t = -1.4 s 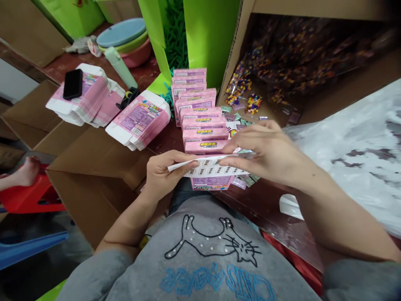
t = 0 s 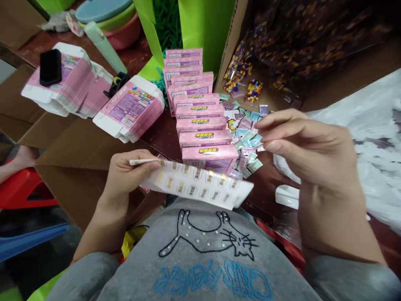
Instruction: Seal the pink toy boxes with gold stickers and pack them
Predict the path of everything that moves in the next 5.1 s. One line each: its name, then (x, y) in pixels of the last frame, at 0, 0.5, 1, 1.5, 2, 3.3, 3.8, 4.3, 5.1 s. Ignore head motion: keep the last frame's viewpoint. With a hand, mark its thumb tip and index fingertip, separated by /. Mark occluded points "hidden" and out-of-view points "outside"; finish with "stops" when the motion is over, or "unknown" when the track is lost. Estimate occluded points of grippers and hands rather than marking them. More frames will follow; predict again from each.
white sheet of gold stickers: (197, 183) (195, 196) (189, 170) (186, 165) (188, 155) (190, 136) (192, 130) (190, 118) (189, 111)
left hand: (163, 161)/(159, 164) (168, 175)/(165, 175) (155, 157)/(154, 159) (156, 152)/(154, 154) (160, 140)/(159, 142) (165, 123)/(162, 128) (168, 116)/(166, 122) (170, 107)/(169, 114) (163, 93)/(166, 108)
right hand: (254, 147)/(255, 148) (208, 157)/(203, 153) (219, 160)/(218, 163) (203, 139)/(203, 138) (202, 125)/(204, 127) (198, 111)/(198, 111) (196, 98)/(200, 100) (186, 98)/(187, 102) (177, 91)/(180, 92)

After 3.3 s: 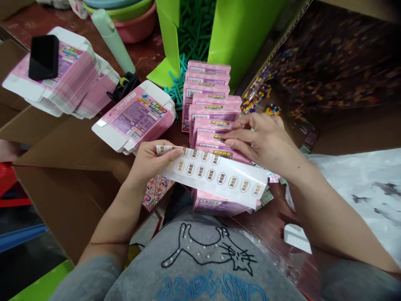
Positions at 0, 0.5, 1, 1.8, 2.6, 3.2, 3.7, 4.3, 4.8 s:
white sheet of gold stickers: (212, 173) (215, 165) (218, 156) (218, 148) (223, 146) (226, 121) (223, 117) (218, 116) (223, 116)
left hand: (184, 153)/(178, 155) (189, 144)/(183, 149) (194, 137)/(188, 141) (188, 120)/(187, 134) (194, 116)/(196, 129) (192, 95)/(191, 109) (189, 86)/(185, 110) (190, 83)/(185, 108) (188, 95)/(191, 100)
right hand: (225, 146)/(222, 142) (223, 129)/(227, 130) (219, 135)/(217, 136) (207, 123)/(207, 121) (216, 100)/(217, 95) (205, 86)/(209, 89) (204, 86)/(204, 91) (190, 87)/(195, 91) (206, 78)/(206, 74)

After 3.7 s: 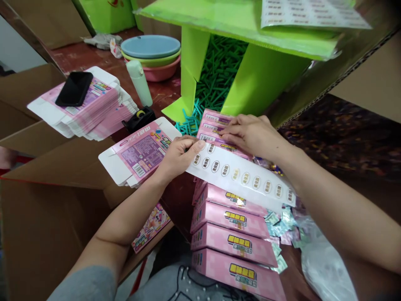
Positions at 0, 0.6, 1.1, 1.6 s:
left hand: (208, 140)/(199, 157) (209, 138)/(199, 154) (204, 143)/(206, 147) (212, 138)/(207, 152)
right hand: (219, 137)/(219, 140) (210, 144)/(212, 143) (221, 127)/(221, 123) (213, 132)/(211, 137)

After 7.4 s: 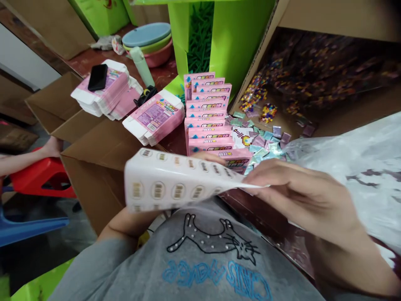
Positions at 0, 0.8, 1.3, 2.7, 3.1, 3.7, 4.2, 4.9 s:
white sheet of gold stickers: (185, 181) (226, 168) (225, 166) (212, 174) (210, 175) (202, 174) (191, 173) (192, 160)
left hand: (191, 155)/(200, 148) (202, 161)/(195, 159) (194, 151)/(185, 155) (183, 163)/(181, 165) (177, 165)/(174, 166) (175, 164)/(172, 164) (166, 161)/(162, 162) (168, 148)/(164, 152)
right hand: (251, 186)/(241, 189) (262, 168)/(260, 161) (257, 159)/(259, 164) (254, 161)/(243, 150) (254, 163)/(256, 165) (229, 158)/(225, 156) (213, 145)/(212, 148) (208, 136)/(212, 139)

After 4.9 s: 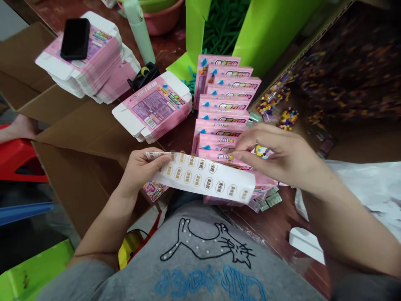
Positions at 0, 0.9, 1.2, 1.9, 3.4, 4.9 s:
white sheet of gold stickers: (202, 176) (213, 168) (206, 152) (208, 155) (221, 144) (239, 122)
left hand: (171, 158)/(166, 161) (176, 145)/(175, 146) (179, 145)/(178, 141) (180, 140)/(176, 141) (194, 123)/(190, 125) (212, 85)/(201, 110)
right hand: (232, 156)/(236, 160) (220, 159)/(219, 157) (223, 144)/(226, 149) (227, 141)/(228, 141) (226, 113)/(223, 114) (230, 89)/(232, 85)

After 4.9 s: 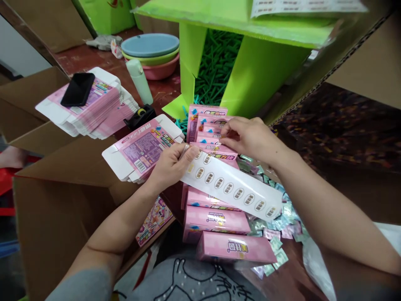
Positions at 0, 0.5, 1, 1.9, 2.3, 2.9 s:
white sheet of gold stickers: (229, 185) (234, 178) (234, 179) (239, 176) (235, 171) (237, 177)
left hand: (201, 147)/(191, 164) (203, 143)/(191, 160) (202, 145)/(190, 162) (204, 136)/(204, 148) (201, 138)/(201, 149) (198, 134)/(199, 150)
right hand: (221, 140)/(223, 136) (221, 150)/(220, 151) (226, 131)/(227, 125) (216, 133)/(216, 137) (218, 120)/(219, 116) (201, 136)/(202, 137)

